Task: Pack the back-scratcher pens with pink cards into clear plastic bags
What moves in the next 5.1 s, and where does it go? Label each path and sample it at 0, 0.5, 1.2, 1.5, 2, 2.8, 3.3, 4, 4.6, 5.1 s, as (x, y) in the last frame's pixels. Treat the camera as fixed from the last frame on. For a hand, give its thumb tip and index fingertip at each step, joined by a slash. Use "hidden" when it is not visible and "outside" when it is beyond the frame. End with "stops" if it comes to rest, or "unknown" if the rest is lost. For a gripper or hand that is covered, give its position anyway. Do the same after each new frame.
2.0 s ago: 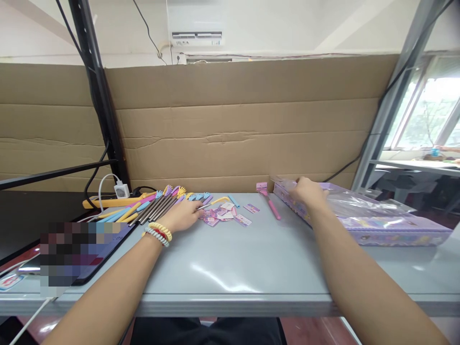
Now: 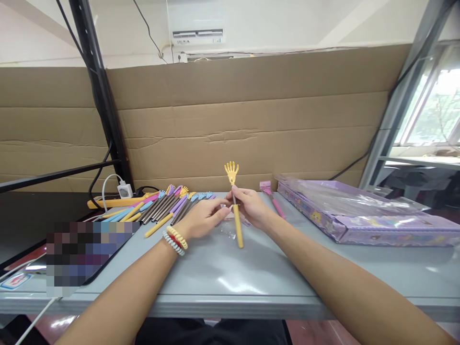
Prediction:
yellow hand-shaped back-scratcher pen: (236, 206) (255, 216) (241, 202) (241, 200) (230, 209) (235, 206) (237, 201) (218, 197) (212, 198) (208, 198)
long clear plastic bag: (231, 226) (230, 223) (206, 187) (202, 174) (174, 194) (189, 190) (201, 194) (189, 186) (191, 189) (186, 186)
left hand: (229, 208)/(230, 212) (219, 221)/(227, 216) (221, 199)/(216, 205) (219, 197)/(213, 201) (215, 196)/(216, 199) (196, 183)/(196, 192) (200, 187)/(200, 193) (198, 184)/(195, 187) (197, 184)/(198, 188) (204, 186)/(215, 195)
right hand: (232, 186)/(227, 200) (236, 212)/(247, 221) (231, 207)/(238, 205) (238, 203)/(243, 203) (228, 209)/(232, 212) (234, 206)/(236, 211) (235, 204)/(237, 209) (229, 205)/(232, 209) (223, 209)/(226, 192) (219, 211)/(220, 196)

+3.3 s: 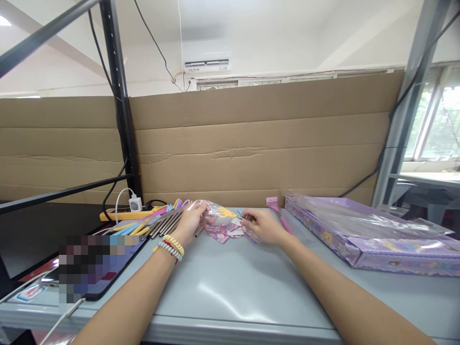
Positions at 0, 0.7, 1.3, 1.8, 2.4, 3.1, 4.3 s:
yellow hand-shaped back-scratcher pen: (244, 218) (225, 213) (219, 214) (216, 214) (216, 209) (216, 214) (214, 214)
long clear plastic bag: (208, 210) (197, 202) (199, 204) (195, 202) (185, 193) (187, 205) (178, 202)
left hand: (208, 203)/(208, 209) (206, 200)/(203, 203) (205, 200)/(206, 204) (212, 202)/(222, 210) (219, 207)/(224, 225) (213, 203)/(219, 223) (224, 212)/(226, 237)
right hand: (242, 221)/(244, 225) (237, 221)/(239, 226) (230, 225)/(233, 208) (226, 227)/(227, 211) (228, 224)/(230, 208) (233, 226)/(232, 205) (231, 233)/(225, 227)

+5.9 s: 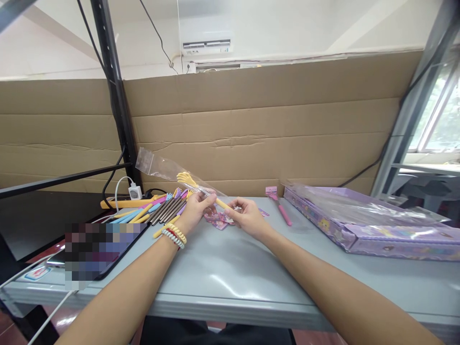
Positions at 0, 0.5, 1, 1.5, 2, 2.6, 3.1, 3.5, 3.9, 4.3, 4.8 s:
long clear plastic bag: (179, 175) (175, 172) (176, 175) (174, 172) (175, 171) (180, 172) (182, 173) (185, 174) (185, 174) (185, 174) (194, 175)
right hand: (224, 210)/(229, 212) (222, 210)/(226, 215) (223, 208)/(227, 216) (223, 208)/(232, 222) (223, 209)/(234, 222) (223, 210)/(232, 223) (223, 211)/(232, 224) (224, 211)/(228, 223) (225, 212)/(231, 224) (226, 213)/(228, 223) (223, 217)/(226, 228)

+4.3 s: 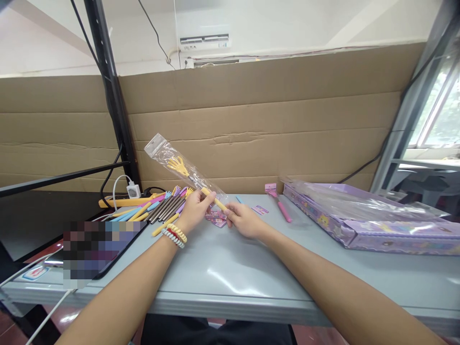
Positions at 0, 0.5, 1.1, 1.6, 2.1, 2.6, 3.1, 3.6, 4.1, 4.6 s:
yellow hand-shaped back-scratcher pen: (202, 189) (203, 190) (206, 191) (211, 196) (214, 203) (206, 194) (206, 194) (203, 190) (199, 189) (194, 188)
long clear plastic bag: (183, 172) (193, 173) (199, 173) (207, 176) (210, 176) (189, 172) (187, 171) (183, 177) (187, 179) (180, 180)
left hand: (217, 192)/(211, 202) (217, 193)/(211, 200) (220, 196)/(214, 203) (223, 201)/(216, 207) (225, 203)/(220, 207) (218, 194)/(213, 197) (220, 194)/(214, 196) (219, 193)/(215, 199) (223, 198)/(221, 205) (220, 196)/(218, 201)
right hand: (225, 211)/(227, 221) (222, 215)/(225, 226) (221, 217)/(225, 227) (222, 217)/(223, 227) (221, 222)/(222, 227) (224, 210)/(226, 212) (220, 210)/(224, 218) (223, 212)/(225, 217) (220, 215)/(219, 206) (225, 206)/(230, 212)

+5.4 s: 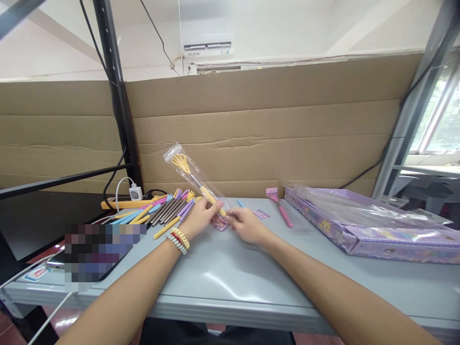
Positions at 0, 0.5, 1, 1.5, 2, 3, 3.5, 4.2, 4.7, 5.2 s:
yellow hand-shaped back-scratcher pen: (200, 186) (191, 213) (197, 196) (198, 192) (203, 191) (228, 210) (242, 196) stops
long clear plastic bag: (197, 182) (183, 217) (182, 187) (192, 184) (205, 191) (227, 217) (237, 202) (239, 200) (243, 195) (242, 197)
left hand: (225, 202)/(220, 212) (228, 210)/(231, 209) (226, 206)/(223, 213) (226, 207)/(224, 217) (220, 200)/(223, 207) (229, 217)/(220, 228) (224, 201)/(220, 213) (222, 210)/(220, 202) (226, 215)/(227, 210) (221, 215)/(223, 209)
right hand: (227, 218)/(228, 227) (232, 209)/(227, 212) (230, 216)/(230, 224) (228, 223)/(231, 231) (224, 220)/(225, 229) (234, 217)/(224, 202) (242, 202)/(239, 191) (242, 204)/(238, 195) (241, 206)/(236, 193) (235, 213)/(239, 188)

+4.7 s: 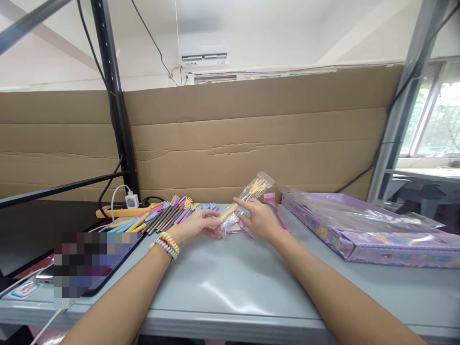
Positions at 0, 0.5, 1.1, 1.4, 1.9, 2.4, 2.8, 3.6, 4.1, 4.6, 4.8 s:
yellow hand-shaped back-scratcher pen: (239, 203) (237, 205) (236, 208) (239, 208) (235, 213) (234, 210) (234, 211) (233, 206) (226, 198) (230, 200) (232, 202)
long clear plastic bag: (241, 201) (240, 204) (239, 207) (242, 202) (238, 206) (238, 200) (238, 199) (236, 201) (230, 190) (234, 193) (237, 195)
left hand: (223, 222)/(225, 217) (219, 222)/(220, 216) (217, 222)/(220, 217) (224, 228)/(227, 225) (219, 231)/(228, 230) (222, 233)/(228, 228) (226, 238)/(226, 216) (230, 225)/(230, 222) (222, 215)/(221, 212) (224, 216)/(223, 215) (225, 219)/(224, 218)
right hand: (239, 213)/(233, 200) (233, 220)/(236, 194) (233, 223)/(231, 205) (231, 222)/(233, 200) (229, 225)/(230, 202) (230, 224)/(228, 199) (232, 223)/(227, 200) (232, 224)/(229, 194) (234, 230)/(231, 230) (238, 226)/(235, 228) (237, 230)/(236, 228)

